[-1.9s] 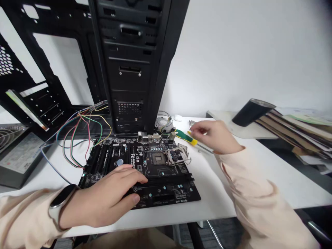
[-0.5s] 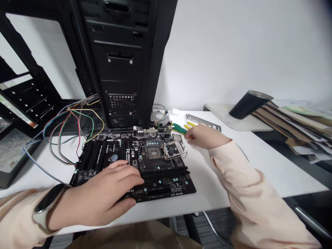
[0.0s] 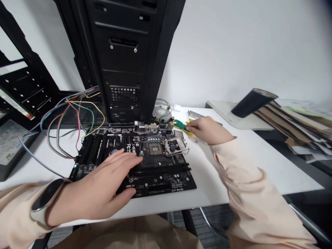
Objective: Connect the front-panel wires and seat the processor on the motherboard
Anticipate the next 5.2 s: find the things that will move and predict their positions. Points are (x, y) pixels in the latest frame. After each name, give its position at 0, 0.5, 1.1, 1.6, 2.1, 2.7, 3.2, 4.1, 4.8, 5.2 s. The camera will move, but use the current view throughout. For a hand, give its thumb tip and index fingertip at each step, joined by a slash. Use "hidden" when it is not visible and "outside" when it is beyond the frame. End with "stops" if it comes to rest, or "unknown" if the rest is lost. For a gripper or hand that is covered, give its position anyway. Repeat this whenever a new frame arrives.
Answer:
left hand: (129, 183)/(142, 160) (124, 186)/(142, 161) (128, 188)/(142, 176) (131, 190)/(140, 187) (133, 200)/(135, 197) outside (100, 152)/(105, 153) (96, 190)/(99, 168) (89, 199)/(106, 167) (95, 183)/(105, 174)
right hand: (189, 127)/(186, 132) (181, 126)/(191, 135) (192, 124)/(184, 127) (190, 124)/(183, 127) (186, 123)/(180, 125) (164, 111)/(161, 110) (118, 146)/(110, 141) (120, 161)/(114, 150) (122, 163)/(117, 152) (122, 163)/(117, 151)

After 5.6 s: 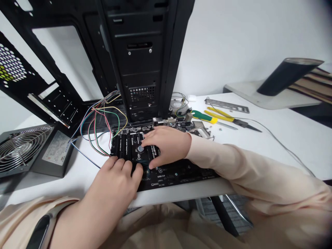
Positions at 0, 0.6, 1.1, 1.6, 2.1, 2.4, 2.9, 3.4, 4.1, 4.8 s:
left hand: (131, 178)/(135, 168) (131, 177)/(135, 169) (145, 185)/(147, 174) (147, 189)/(150, 176) (148, 189)/(154, 177) (149, 191)/(153, 178) (150, 192)/(157, 175) (150, 198)/(153, 180) (152, 201)/(154, 183) (152, 180)/(148, 186)
right hand: (148, 164)/(141, 148) (150, 158)/(141, 147) (150, 157)/(142, 147) (151, 156)/(142, 147) (150, 157)/(143, 148) (150, 157)/(143, 148) (151, 156)/(143, 148) (151, 163)/(143, 149) (150, 157)/(143, 148) (149, 149)/(142, 148)

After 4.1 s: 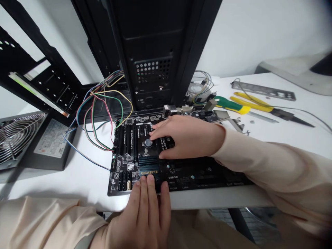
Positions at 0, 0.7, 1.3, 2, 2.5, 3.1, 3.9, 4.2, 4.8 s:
silver coin-cell battery: (148, 142) (148, 142) (148, 142) (149, 142) hidden hidden hidden (272, 54) hidden
left hand: (161, 207)/(164, 185) (163, 185)/(156, 190) (131, 145)/(144, 142) (138, 145)/(143, 144) (136, 147)/(143, 144) (134, 150)/(142, 143) (140, 148)/(145, 134) (145, 149)/(145, 128) (143, 150)/(145, 130)
right hand: (159, 153)/(150, 141) (157, 143)/(150, 142) (151, 139)/(150, 142) (148, 148)/(149, 142) (148, 145)/(149, 142) (147, 145)/(148, 142) (148, 138)/(148, 135) (251, 79)/(259, 77) (235, 123)/(232, 124)

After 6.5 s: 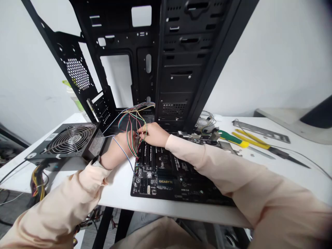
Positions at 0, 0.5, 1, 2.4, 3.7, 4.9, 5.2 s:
left hand: (135, 139)/(134, 142) (139, 134)/(135, 143) (137, 135)/(134, 145) (138, 136)/(136, 143) (136, 135)/(136, 138) (134, 134)/(134, 134) (135, 137)/(136, 138)

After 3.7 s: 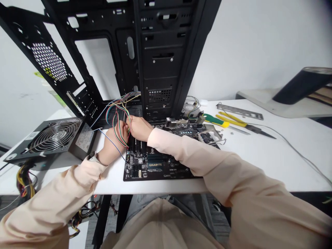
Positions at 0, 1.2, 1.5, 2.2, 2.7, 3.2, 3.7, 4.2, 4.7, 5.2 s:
left hand: (126, 126)/(125, 129) (123, 125)/(123, 125) (124, 128)/(125, 129) (127, 128)/(125, 124) (125, 127)/(121, 132) (125, 122)/(127, 126) (129, 126)/(129, 123) (123, 131)/(126, 132) (125, 133)/(125, 136) (125, 130)/(125, 131)

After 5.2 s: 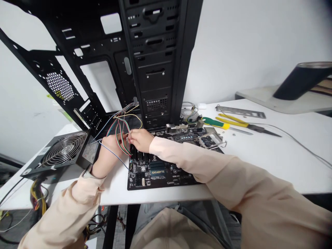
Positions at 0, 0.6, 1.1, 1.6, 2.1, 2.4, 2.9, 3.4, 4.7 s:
left hand: (127, 139)/(127, 140) (124, 137)/(125, 135) (127, 138)/(123, 138) (128, 137)/(123, 136) (128, 138)/(126, 141) (131, 142)/(127, 146) (133, 144)/(127, 149) (130, 143)/(128, 141) unknown
right hand: (129, 141)/(128, 144) (127, 139)/(126, 141) (129, 138)/(132, 131) (129, 139)/(125, 127) (131, 139)/(129, 135) (127, 147)/(130, 148) (126, 146)/(129, 149) (126, 139)/(127, 141) (127, 161)/(131, 158)

